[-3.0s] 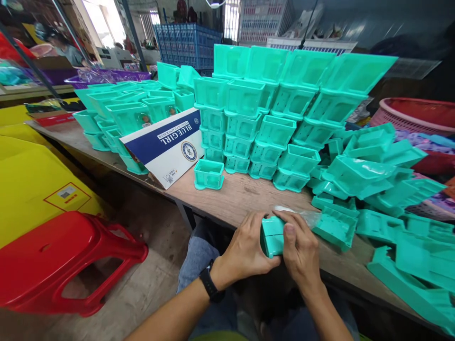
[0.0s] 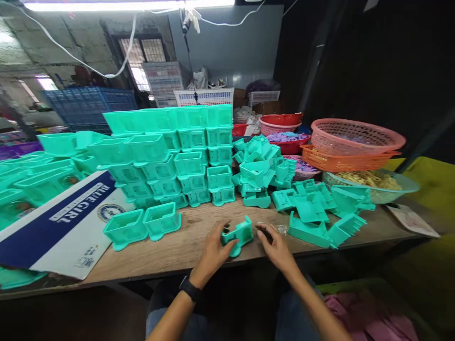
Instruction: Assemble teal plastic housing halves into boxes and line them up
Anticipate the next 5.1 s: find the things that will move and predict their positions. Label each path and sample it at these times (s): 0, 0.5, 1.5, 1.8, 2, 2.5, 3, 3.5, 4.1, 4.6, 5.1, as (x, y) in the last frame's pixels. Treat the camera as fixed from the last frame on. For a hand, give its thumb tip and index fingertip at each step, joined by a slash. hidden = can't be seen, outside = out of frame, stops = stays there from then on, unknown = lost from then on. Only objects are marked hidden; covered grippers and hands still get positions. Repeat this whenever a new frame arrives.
teal housing half with flanged foot: (240, 235) (227, 228) (221, 230) (220, 228) (221, 229) (216, 234) (204, 235) (221, 236) (224, 239) (225, 236) (227, 234)
teal ribbed housing half: (346, 228) (342, 228) (248, 230) (258, 236) (260, 234) (259, 236) (254, 235) (251, 233) (241, 242) stops
left hand: (233, 236)/(229, 220) (224, 235)/(210, 219) (220, 237)/(215, 226) (220, 237)/(215, 226) (220, 237)/(215, 226) (212, 241)/(211, 228) (197, 230)/(194, 216) (229, 252)/(218, 217) (232, 266)/(223, 222) (236, 267)/(222, 222) (236, 267)/(223, 223)
right hand: (256, 231)/(251, 228) (344, 232)/(346, 231) (266, 237)/(262, 246) (260, 226)/(261, 218) (259, 239)/(271, 219) (257, 245)/(267, 221) (253, 246)/(248, 209) (248, 250)/(252, 213) (242, 263)/(240, 220) (239, 268)/(238, 220) (238, 273)/(239, 217)

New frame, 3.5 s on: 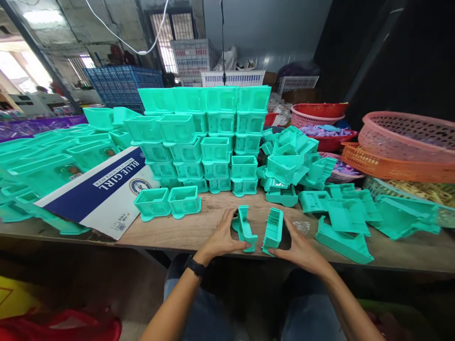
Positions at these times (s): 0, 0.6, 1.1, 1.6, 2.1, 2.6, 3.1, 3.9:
teal ribbed housing half: (273, 230) (261, 237) stops
left hand: (250, 246)/(241, 208) (252, 259)/(246, 214) (257, 262)/(245, 214) (257, 262)/(246, 215) (257, 262)/(248, 217) (257, 262)/(248, 216) (259, 263)/(249, 216) (261, 262)/(247, 217)
right hand: (269, 247)/(277, 211) (261, 258)/(263, 215) (258, 263)/(262, 215) (257, 267)/(264, 213) (257, 271)/(269, 211) (257, 268)/(263, 212) (257, 269)/(270, 210) (257, 268)/(269, 211)

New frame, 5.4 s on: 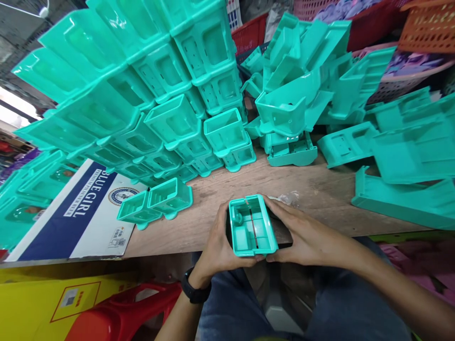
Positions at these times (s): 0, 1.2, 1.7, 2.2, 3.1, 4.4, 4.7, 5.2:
teal housing half with flanged foot: (242, 227) (241, 227) (241, 227) (241, 227) (233, 224) (268, 238) (266, 240) (263, 242)
teal ribbed housing half: (264, 224) (263, 225) (263, 225) (262, 225) (250, 229) (258, 218) (256, 220) (254, 222)
left hand: (263, 256)/(238, 201) (265, 260)/(237, 201) (266, 261)/(237, 201) (266, 261)/(238, 200) (263, 271)/(234, 206) (262, 275)/(249, 221) (265, 271)/(235, 214) (263, 268)/(238, 218)
right hand: (268, 259)/(264, 189) (266, 259)/(264, 191) (265, 258)/(261, 191) (265, 256)/(256, 193) (244, 256)/(261, 206) (273, 246)/(264, 212) (272, 254)/(265, 227) (261, 218)/(261, 195)

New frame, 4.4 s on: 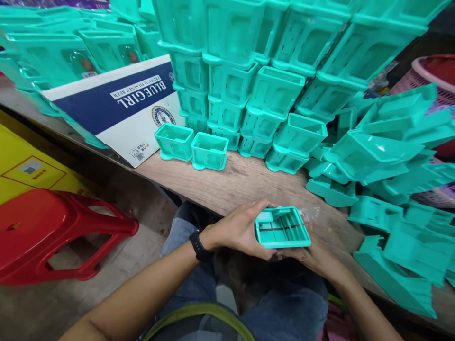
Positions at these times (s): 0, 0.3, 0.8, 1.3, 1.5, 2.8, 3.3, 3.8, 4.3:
left hand: (277, 259)/(285, 215) (276, 257)/(272, 203) (272, 255)/(274, 208) (271, 254)/(274, 210) (270, 251)/(273, 209) (270, 255)/(276, 213) (270, 255)/(276, 214) (270, 251)/(276, 215) (274, 253)/(277, 212)
right hand: (275, 244)/(275, 216) (277, 249)/(271, 227) (291, 220)/(288, 202) (297, 233)/(295, 227) (289, 240)/(289, 235) (284, 246)/(285, 239) (282, 249)/(290, 212) (280, 250)/(281, 218) (333, 217)/(287, 210)

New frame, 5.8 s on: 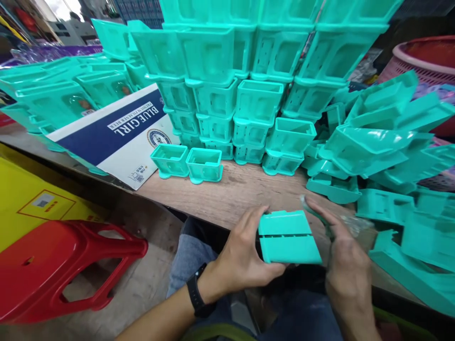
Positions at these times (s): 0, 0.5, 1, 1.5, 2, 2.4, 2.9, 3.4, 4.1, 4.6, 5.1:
teal housing half with flanged foot: (289, 249) (287, 244) (295, 246) (293, 256) (273, 254) (284, 261) (292, 257) (297, 257) (282, 262) (240, 189) (239, 177)
teal ribbed housing half: (285, 224) (286, 221) (295, 225) (293, 231) (276, 232) (278, 235) (296, 233) (295, 231) (295, 239) (245, 175) (241, 164)
teal ribbed housing half: (412, 273) (412, 273) (412, 273) (412, 273) (412, 273) (412, 273) (412, 273) (412, 273) (412, 273) (412, 273) (408, 263)
left hand: (283, 262)/(272, 207) (295, 264)/(282, 207) (305, 266)/(289, 211) (292, 269)/(288, 228) (293, 269)/(279, 225) (291, 278)/(258, 230) (299, 268)/(292, 223) (313, 281)/(289, 222) (301, 271)/(292, 224) (235, 174)/(230, 165) (239, 175)/(243, 171)
right hand: (333, 233)/(305, 205) (304, 228)/(288, 208) (322, 224)/(294, 212) (326, 238)/(293, 216) (299, 232)/(269, 220) (356, 227)/(292, 211) unknown

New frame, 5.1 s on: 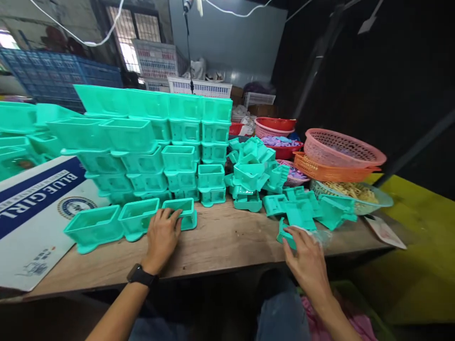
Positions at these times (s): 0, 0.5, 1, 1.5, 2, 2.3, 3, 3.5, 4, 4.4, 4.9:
teal ribbed housing half: (293, 236) (275, 232) (265, 241) (269, 242) (245, 241) (238, 242) (232, 248) stops
teal housing half with flanged foot: (250, 176) (250, 176) (252, 173) (229, 190) (207, 240) (212, 241) (214, 251) stops
left hand: (180, 217)/(183, 212) (221, 231)/(227, 221) (253, 183)/(256, 179) (224, 197)/(228, 196) (216, 265)/(197, 215) (225, 267)/(207, 218) (228, 278)/(209, 230) stops
right hand: (282, 242)/(278, 234) (285, 241)/(280, 237) (263, 263)/(253, 252) (275, 240)/(276, 230) (251, 265)/(253, 244) (236, 266)/(240, 225) (228, 281)/(227, 224) (225, 281)/(226, 224) (224, 281)/(226, 222) (225, 280)/(226, 223) (224, 280)/(221, 226)

